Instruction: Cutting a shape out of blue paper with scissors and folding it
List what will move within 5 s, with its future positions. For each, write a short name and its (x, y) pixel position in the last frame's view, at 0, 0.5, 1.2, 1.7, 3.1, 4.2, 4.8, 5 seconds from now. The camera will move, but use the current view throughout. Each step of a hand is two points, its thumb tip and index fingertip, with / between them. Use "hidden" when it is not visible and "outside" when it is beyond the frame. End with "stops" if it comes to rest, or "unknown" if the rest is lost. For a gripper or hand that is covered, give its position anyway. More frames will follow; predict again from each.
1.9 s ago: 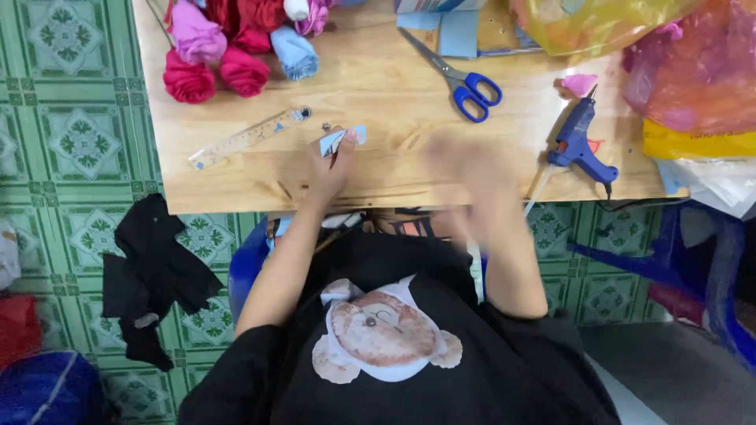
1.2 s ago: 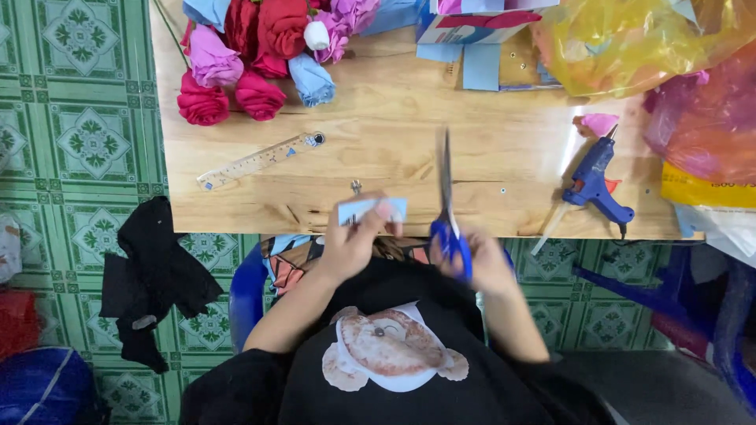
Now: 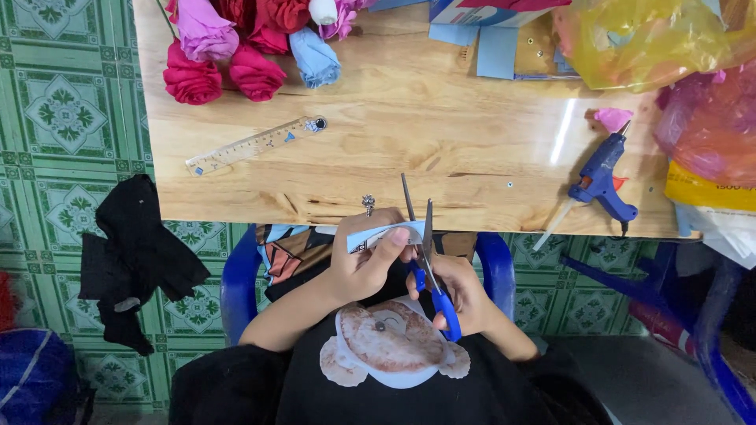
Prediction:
blue-handled scissors: (426, 264) (427, 262) (431, 264) (436, 267) (438, 270) (482, 160) (468, 136) (468, 136)
folded blue paper with printed white template: (386, 234) (384, 231) (383, 226) (382, 224) (385, 236) (387, 252) (422, 282) (429, 283)
left hand: (406, 229)/(406, 261) (403, 224)/(403, 256) (404, 221)/(391, 257) (405, 224)/(386, 256) (417, 247)/(385, 265) (409, 256)/(380, 282) (438, 291)/(399, 294) (443, 304)/(406, 301)
right hand: (434, 334)/(421, 295) (433, 328)/(431, 299) (447, 321)/(450, 305) (453, 320)/(456, 304) (456, 325)/(463, 307) (482, 196)/(503, 192) (450, 293)/(427, 249) (413, 295)/(417, 275)

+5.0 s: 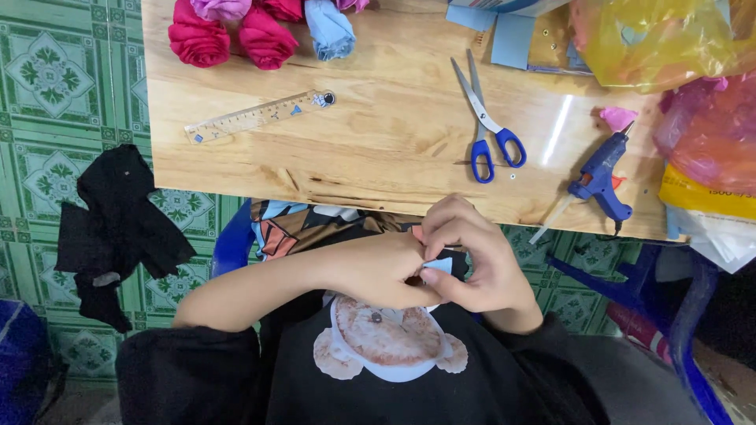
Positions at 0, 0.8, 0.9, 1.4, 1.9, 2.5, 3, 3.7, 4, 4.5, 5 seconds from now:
blue-handled scissors: (484, 119) (484, 119) (484, 119) (484, 119) (484, 119) (484, 119) (484, 119) (488, 121) (493, 118) (490, 128) (532, 161)
folded blue paper with printed white template: (436, 267) (436, 265) (437, 265) (445, 271) (447, 274) (447, 277) (441, 267) (422, 255) (420, 257) stops
left hand: (448, 288)/(411, 284) (430, 277)/(393, 279) (432, 275)/(396, 277) (432, 278)/(418, 272) (426, 271)/(424, 269) (434, 281)/(424, 278) (439, 289)/(414, 279) (431, 275)/(400, 270) (428, 275)/(398, 271) stops
right hand: (420, 278)/(424, 258) (423, 263)/(435, 261) (423, 264)/(437, 260) (430, 267)/(443, 268) (431, 270)/(445, 272) (427, 275)/(442, 278) (427, 264)/(438, 260) (495, 162)/(509, 149) (496, 161)/(509, 152) (504, 160)/(510, 158) (519, 188)/(518, 186)

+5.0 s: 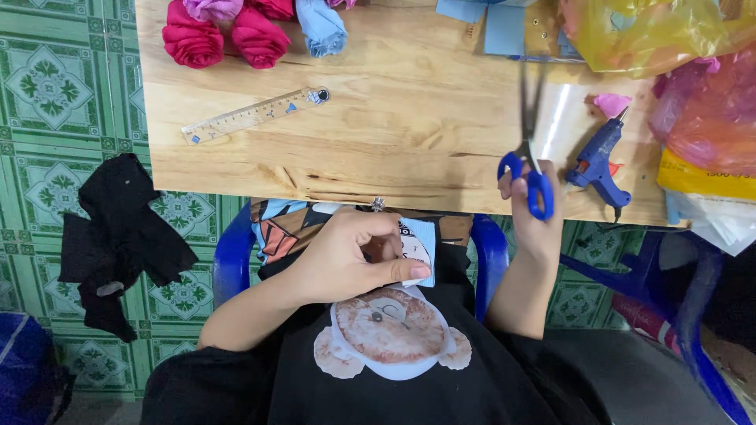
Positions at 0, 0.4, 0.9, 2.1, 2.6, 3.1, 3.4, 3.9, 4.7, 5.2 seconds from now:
blue-handled scissors: (527, 148) (483, 192) (436, 158) (490, 277) (445, 278) (435, 259) (433, 256) (432, 253) (431, 247) (431, 244)
folded blue paper with printed white template: (416, 249) (416, 247) (415, 243) (388, 209) (376, 203) (405, 221) (408, 226) (409, 219) (408, 213) (407, 209)
left hand: (424, 266)/(398, 260) (425, 265)/(399, 258) (425, 259)/(397, 260) (406, 221)/(380, 231) (405, 212)/(384, 216) (422, 233)/(403, 216) (426, 237)/(414, 220) (421, 234)/(401, 216) (421, 229)/(394, 222) (416, 228)/(390, 221)
right hand: (516, 176)/(515, 174) (526, 192)/(518, 195) (479, 177)/(476, 178) (516, 328)/(457, 291) (469, 342)/(433, 305) (438, 330)/(422, 282) (431, 327)/(422, 278) (428, 322)/(428, 278) (436, 313)/(434, 286) (436, 303)/(444, 283)

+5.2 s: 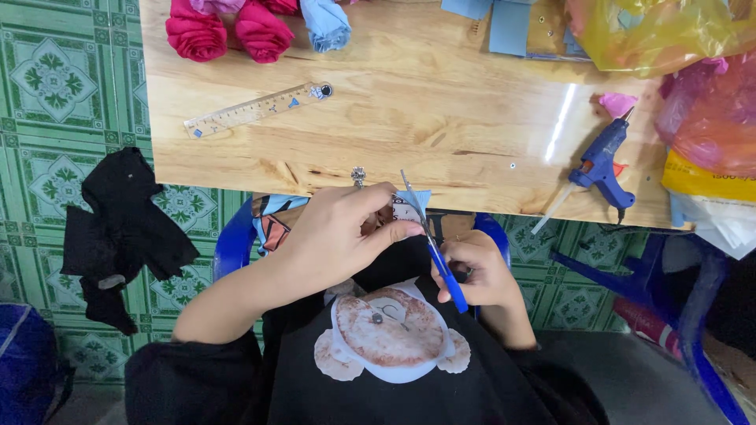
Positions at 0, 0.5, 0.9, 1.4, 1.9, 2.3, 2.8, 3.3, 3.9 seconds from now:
blue-handled scissors: (431, 242) (432, 242) (432, 241) (432, 241) (432, 239) (431, 235) (434, 221) (435, 166) (514, 79)
folded blue paper with printed white template: (408, 207) (405, 207) (403, 206) (403, 206) (403, 203) (401, 200) (407, 184) (406, 124) (389, 105)
left hand: (416, 225)/(391, 218) (412, 225)/(400, 193) (410, 223)/(398, 189) (411, 228)/(399, 193) (409, 223)/(398, 189) (409, 223)/(397, 189) (415, 204)/(400, 182) (414, 138)/(398, 131) (396, 122)/(379, 114)
right hand: (435, 301)/(444, 282) (436, 296)/(450, 280) (437, 292)/(451, 278) (439, 295)/(454, 278) (437, 292)/(452, 276) (437, 284)/(454, 273) (436, 267)/(454, 263) (433, 209)/(448, 221) (514, 135)/(533, 114)

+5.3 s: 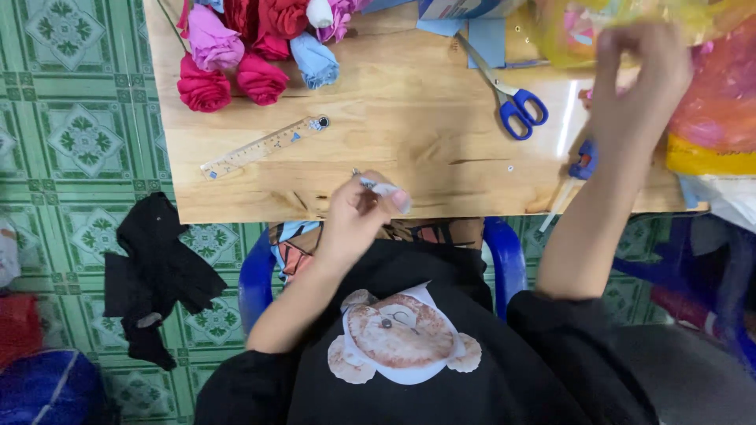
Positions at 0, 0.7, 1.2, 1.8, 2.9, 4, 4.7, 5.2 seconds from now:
folded blue paper with printed white template: (383, 191) (435, 264) (438, 279) (442, 290) (441, 283) (437, 277) (433, 271) (421, 281)
left hand: (404, 196)/(394, 201) (420, 273)/(438, 252) (421, 288)/(431, 267) (422, 295)/(433, 278) (421, 285)/(431, 270) (411, 274)/(428, 262) (408, 258)/(426, 255) (412, 250)/(434, 264)
right hand: (593, 50)/(587, 49) (462, 270)/(452, 275) (467, 282)/(454, 281) (471, 298)/(461, 291) (469, 289)/(458, 289) (437, 304)/(447, 281) (434, 291)/(433, 287) (400, 301)/(430, 302)

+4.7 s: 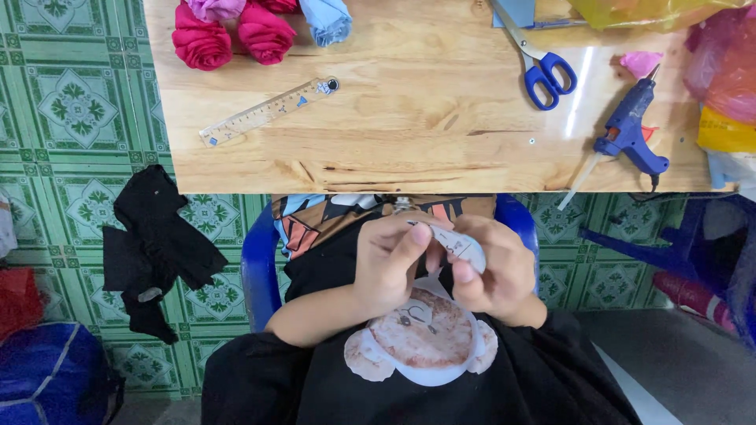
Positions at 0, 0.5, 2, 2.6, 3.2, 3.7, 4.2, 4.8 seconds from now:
folded blue paper with printed white template: (456, 244) (442, 255) (436, 242) (435, 230) (433, 228) (432, 227) (425, 228) (440, 210)
left hand: (429, 231)/(447, 228) (431, 223)/(453, 238) (433, 255)/(430, 234) (433, 248)/(426, 228) (432, 246)/(426, 227) (431, 246)/(423, 225) (426, 246)/(420, 226) (436, 224)/(432, 207)
right hand: (459, 265)/(455, 262) (422, 274)/(453, 276) (438, 247)/(458, 240) (440, 233)/(452, 226) (438, 230)/(450, 224) (435, 227)/(451, 225) (436, 235)/(449, 228) (442, 240)/(443, 251)

